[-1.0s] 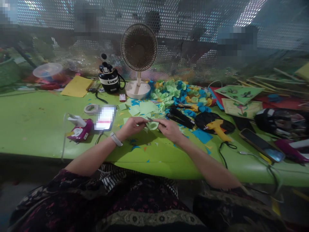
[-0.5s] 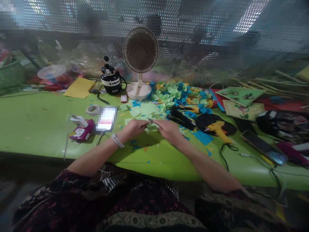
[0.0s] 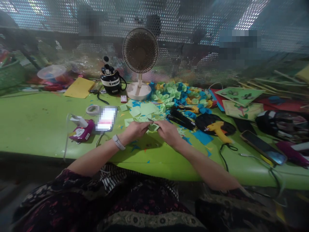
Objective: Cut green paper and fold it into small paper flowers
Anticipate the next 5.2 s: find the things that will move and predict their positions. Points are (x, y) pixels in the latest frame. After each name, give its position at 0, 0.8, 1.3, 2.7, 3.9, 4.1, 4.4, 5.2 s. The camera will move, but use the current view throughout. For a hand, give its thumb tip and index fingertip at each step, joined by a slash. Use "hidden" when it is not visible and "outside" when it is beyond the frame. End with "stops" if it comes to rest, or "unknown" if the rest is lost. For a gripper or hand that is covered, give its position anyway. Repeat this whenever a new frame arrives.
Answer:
light green paper flower: (153, 127) (151, 123) (153, 123) (152, 123) (151, 123) (151, 123) (151, 123) (147, 132)
left hand: (147, 127)/(152, 123) (148, 126)/(148, 128) (148, 132)/(154, 120) (150, 125)/(152, 119) (148, 124)/(149, 123) (147, 124)/(146, 125) (146, 119)/(143, 122) (129, 115)/(129, 114)
right hand: (157, 126)/(151, 124) (154, 127)/(149, 125) (152, 133)/(146, 130) (155, 127)/(150, 117) (156, 127)/(152, 121) (156, 127)/(152, 121) (158, 125)/(155, 116) (158, 129)/(152, 124)

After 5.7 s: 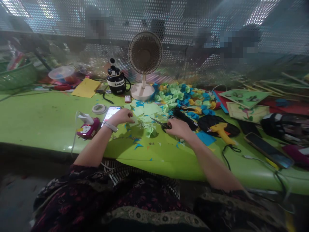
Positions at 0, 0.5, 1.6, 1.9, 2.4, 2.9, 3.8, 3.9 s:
black-handled scissors: (162, 124) (166, 124) (174, 115) (173, 114) (169, 115) (159, 122) stops
small light green paper piece: (134, 119) (140, 111) (154, 117) (155, 120) (152, 114) (146, 111) stops
left hand: (134, 122)/(130, 119) (142, 107)/(137, 112) (154, 122)/(152, 107) (156, 127)/(156, 115) (152, 118)/(147, 118) (149, 114)/(143, 114) (150, 113)/(146, 115) (150, 113)/(147, 115)
right hand: (167, 130)/(168, 127) (170, 130)/(173, 129) (159, 121)/(166, 111) (159, 123)/(166, 110) (159, 124)/(163, 114) (154, 132)/(155, 124) (154, 133)/(154, 127) (154, 133)/(154, 127)

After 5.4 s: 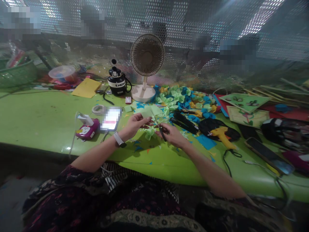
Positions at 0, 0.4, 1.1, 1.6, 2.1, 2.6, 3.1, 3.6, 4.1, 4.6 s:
left hand: (151, 118)/(150, 119) (152, 118)/(150, 120) (152, 118)/(148, 120) (150, 115)/(147, 117) (150, 115)/(146, 118) (150, 115)/(145, 118) (150, 115)/(143, 119) (150, 116)/(143, 120) (151, 117)/(144, 121) (152, 119)/(148, 121)

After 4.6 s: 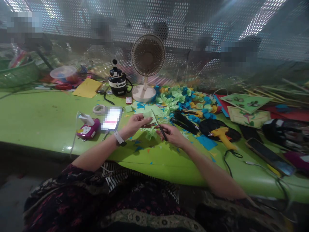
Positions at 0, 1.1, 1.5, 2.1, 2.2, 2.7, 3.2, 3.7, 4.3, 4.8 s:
black-handled scissors: (160, 127) (158, 127) (158, 128) (161, 124) (164, 122) (166, 124) (165, 127) hidden hidden (166, 126)
small light green paper piece: (149, 116) (150, 119) (149, 119) (145, 118) (142, 119) (141, 117) (142, 120) (145, 122) (155, 125) (151, 127)
left hand: (152, 119)/(148, 121) (150, 116)/(152, 110) (150, 117)/(152, 112) (146, 113)/(147, 111) (144, 115)/(145, 113) (141, 118)/(141, 115) (143, 120)/(144, 118) (145, 122)/(146, 120) (155, 124)/(155, 127) (153, 121)/(151, 123)
right hand: (155, 133)/(154, 130) (154, 135)/(153, 132) (153, 135)/(153, 133) (157, 131)/(155, 129) (159, 128)/(159, 124) (166, 130)/(167, 123) (168, 128)/(167, 127) (159, 129)/(158, 129) (158, 126)/(157, 127) (168, 121)/(168, 120)

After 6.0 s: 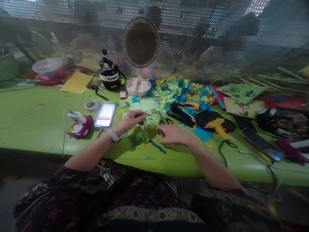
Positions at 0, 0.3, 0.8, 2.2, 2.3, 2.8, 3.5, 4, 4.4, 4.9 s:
small light green paper piece: (147, 119) (148, 118) (151, 122) stops
blue pen-shaped tool: (157, 146) (160, 137) (164, 118) (166, 117) (167, 116) (163, 117) hidden hidden hidden hidden
left hand: (148, 116)/(149, 117) (148, 116)/(148, 118) (151, 121)/(152, 123) (153, 124)/(153, 126) (153, 124)/(153, 125) (150, 118)/(151, 119) (151, 120)/(152, 120) (151, 120)/(152, 120) (152, 121)/(152, 121) (152, 119)/(150, 122)
right hand: (158, 139)/(158, 135) (163, 140)/(162, 138) (158, 118)/(159, 120) (157, 115)/(161, 118) (158, 114)/(163, 117) (158, 115)/(160, 121) (154, 120)/(159, 127) (154, 120)/(159, 127) (154, 121)/(158, 128) (153, 122)/(156, 129)

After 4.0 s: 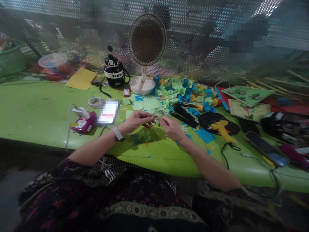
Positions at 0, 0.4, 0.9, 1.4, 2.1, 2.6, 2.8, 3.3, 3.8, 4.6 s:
left hand: (154, 119)/(155, 119) (155, 119)/(155, 120) (155, 118)/(153, 121) (153, 113)/(150, 116) stops
right hand: (158, 119)/(162, 126) (157, 120)/(161, 127) (156, 120)/(159, 128) (154, 124)/(153, 125) (156, 120)/(154, 123) (152, 124)/(153, 123) (155, 121)/(153, 122) (154, 123)/(154, 122) (155, 122)/(155, 123) (156, 121)/(156, 125)

